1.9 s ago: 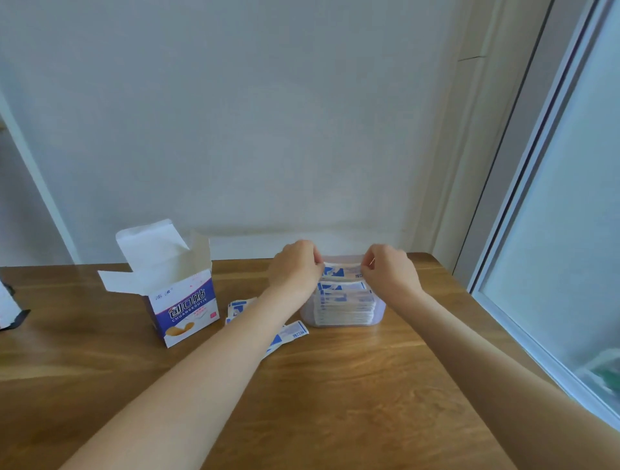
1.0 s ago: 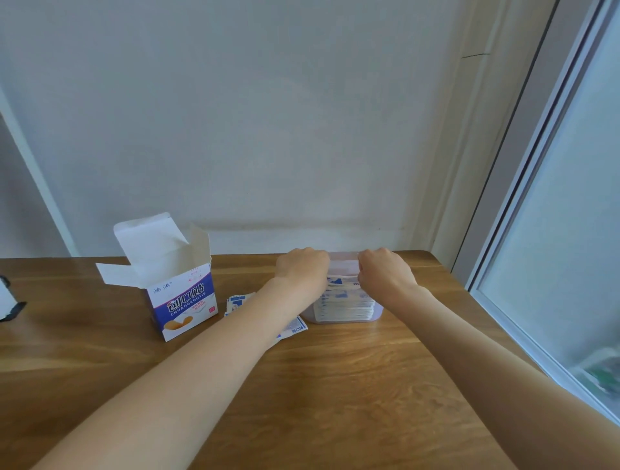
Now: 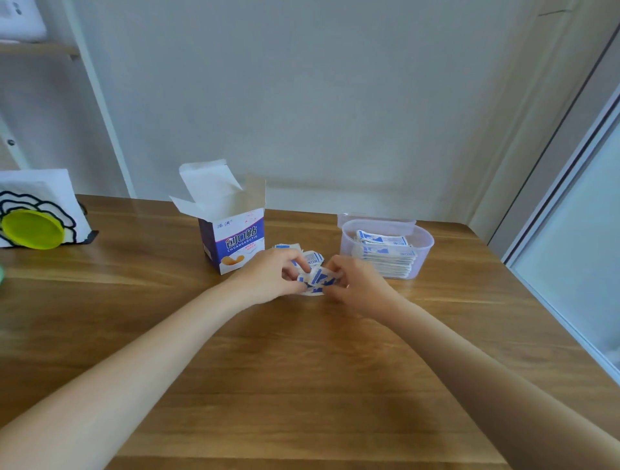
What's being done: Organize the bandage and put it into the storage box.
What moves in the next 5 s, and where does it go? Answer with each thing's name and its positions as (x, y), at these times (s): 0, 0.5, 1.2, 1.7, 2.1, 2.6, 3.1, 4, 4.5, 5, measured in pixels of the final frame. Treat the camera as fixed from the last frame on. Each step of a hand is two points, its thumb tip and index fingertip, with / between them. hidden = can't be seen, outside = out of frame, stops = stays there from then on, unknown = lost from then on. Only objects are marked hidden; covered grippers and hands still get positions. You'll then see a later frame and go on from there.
bunch of blue and white wrapped bandages: (318, 278) (314, 279) (322, 283) (335, 293) (340, 293) (330, 281) (345, 300) (390, 242) (388, 241) (384, 239)
bunch of blue and white wrapped bandages: (290, 250) (290, 250) (290, 250) (290, 250) (290, 250) (290, 250) (290, 250) (290, 250) (290, 250) (298, 265)
left hand: (309, 284)/(310, 272) (288, 262)/(287, 252) (306, 292)/(307, 284) (317, 288)/(314, 283) (323, 282)/(328, 279) (324, 287)/(325, 269) (328, 296)/(329, 291) (364, 226)/(366, 224) (363, 222)/(362, 230) (277, 265)/(294, 255)
right hand: (323, 286)/(324, 275) (337, 280)/(333, 282) (322, 275)/(319, 266) (334, 278)/(335, 269) (337, 279)/(337, 280) (348, 276)/(326, 259) (365, 297)/(360, 294) (416, 232)/(412, 227) (423, 238)/(420, 240) (307, 275)/(303, 263)

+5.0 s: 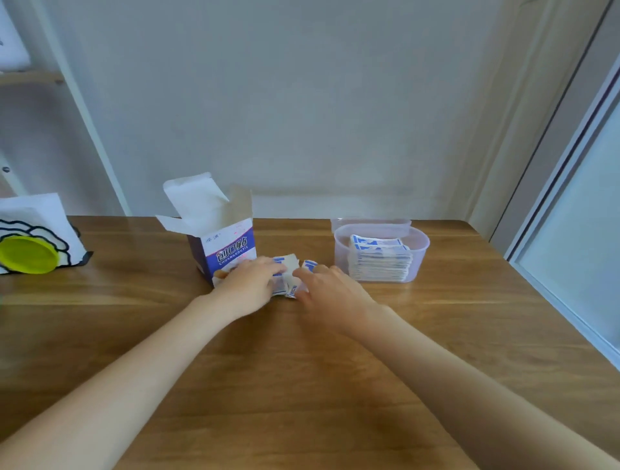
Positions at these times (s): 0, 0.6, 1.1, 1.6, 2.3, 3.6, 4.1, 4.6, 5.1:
bunch of blue and white wrapped bandages: (290, 275) (291, 298) (297, 302) (301, 303) (316, 288) (306, 289) (300, 290) (298, 288) (299, 303)
left hand: (269, 276)/(287, 264) (294, 299)/(294, 270) (290, 290)/(287, 285) (296, 284)/(300, 284) (296, 303)/(297, 290) (299, 290)/(300, 275) (281, 299)/(284, 290) (298, 289)/(305, 284) (257, 280)/(292, 268)
right hand: (299, 285)/(295, 272) (309, 292)/(313, 276) (328, 286)/(324, 282) (305, 300)/(309, 298) (330, 282)/(324, 274) (325, 293)/(323, 292) (317, 270)/(316, 283) (324, 278)/(301, 249) (332, 298)/(319, 287)

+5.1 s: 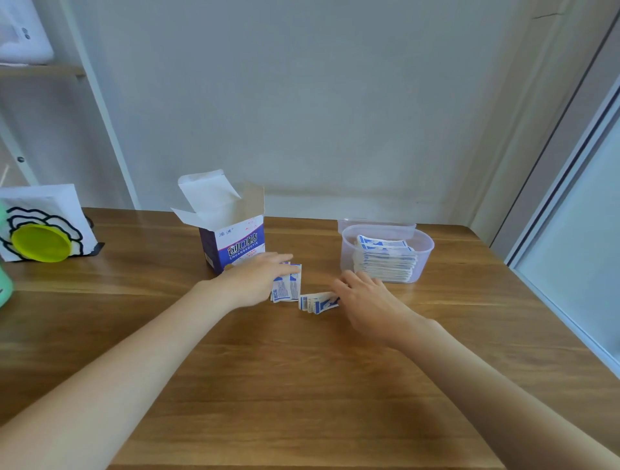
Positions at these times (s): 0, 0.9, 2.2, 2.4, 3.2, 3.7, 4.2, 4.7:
bunch of blue and white wrapped bandages: (310, 298) (305, 292) (345, 303) (349, 300) (317, 312) (325, 303) stops
left hand: (266, 275)/(300, 265) (288, 283)/(296, 284) (340, 295)/(339, 292) (335, 294)/(339, 285) (303, 317)/(305, 297) (321, 320)/(324, 279) (317, 317)/(323, 295) (322, 303)/(320, 290)
right hand: (340, 295)/(327, 284) (319, 280)/(313, 274) (365, 299)/(364, 284) (371, 296)/(361, 287) (325, 302)/(322, 294) (340, 288)/(333, 281) (335, 303)/(338, 307) (337, 304)/(335, 292)

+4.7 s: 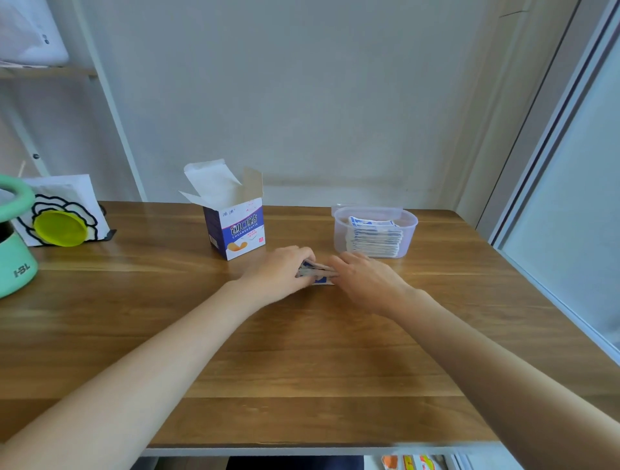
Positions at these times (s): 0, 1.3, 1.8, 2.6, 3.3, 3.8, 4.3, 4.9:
bunch of blue and white wrapped bandages: (319, 272) (317, 276) (323, 275) (378, 213) (375, 223) (372, 206) (371, 219) (371, 221)
left hand: (317, 273)/(315, 262) (308, 276)/(315, 264) (306, 269)/(317, 257) (356, 204)/(358, 204) (353, 211)/(353, 216) (343, 201)/(344, 208) (344, 202)/(344, 208) (347, 203)/(350, 208)
right hand: (330, 274)/(329, 264) (335, 270)/(332, 259) (340, 276)/(332, 266) (404, 206)/(402, 211) (391, 210)/(385, 207) (397, 197)/(396, 191) (409, 203)/(407, 207) (389, 222)/(393, 215)

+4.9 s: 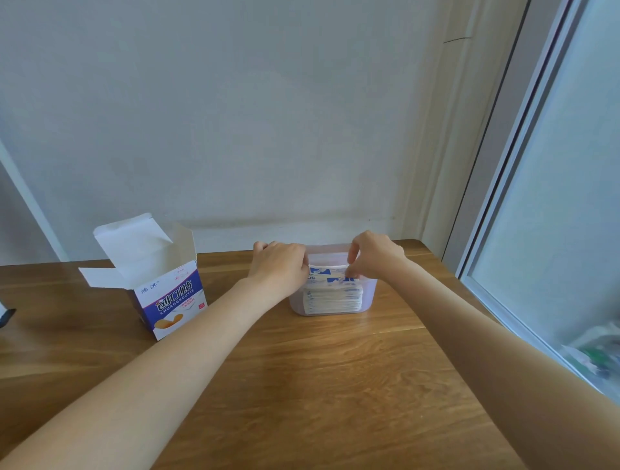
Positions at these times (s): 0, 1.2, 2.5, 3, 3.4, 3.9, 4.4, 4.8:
bunch of blue and white wrapped bandages: (328, 272) (340, 266) (333, 266) (331, 266) (334, 264) (331, 270) stops
left hand: (299, 255)/(304, 258) (298, 256)/(302, 264) (300, 264)/(301, 254) (305, 264)/(305, 254) (295, 261)/(297, 256) (297, 262)/(305, 254) (296, 262)/(308, 271) (290, 257)/(300, 270)
right hand: (349, 271)/(353, 262) (375, 228)/(359, 233) (364, 244)/(356, 249) (357, 265)/(360, 278) (370, 252)/(362, 260) (361, 257)/(355, 263) (367, 262)/(359, 268) (369, 261)/(361, 267)

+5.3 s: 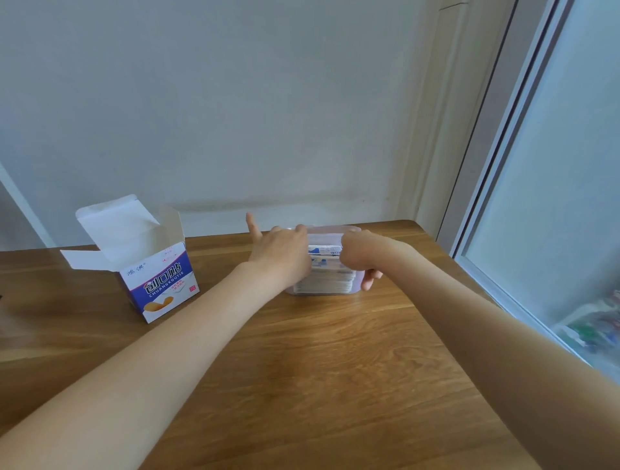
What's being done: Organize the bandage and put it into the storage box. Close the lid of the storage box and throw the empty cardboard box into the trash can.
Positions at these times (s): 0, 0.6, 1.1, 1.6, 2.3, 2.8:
translucent storage box lid with pink handle: (325, 230) (321, 229) (317, 237) (307, 226) (307, 209) (307, 209)
left hand: (291, 245)/(294, 241) (270, 222)/(273, 231) (283, 202)/(301, 234) (283, 238)/(292, 214) (134, 275)/(148, 269) unknown
right hand: (354, 251)/(354, 241) (365, 218)/(361, 230) (325, 242)/(329, 235) (334, 277)/(323, 243) (174, 256)/(154, 242) unknown

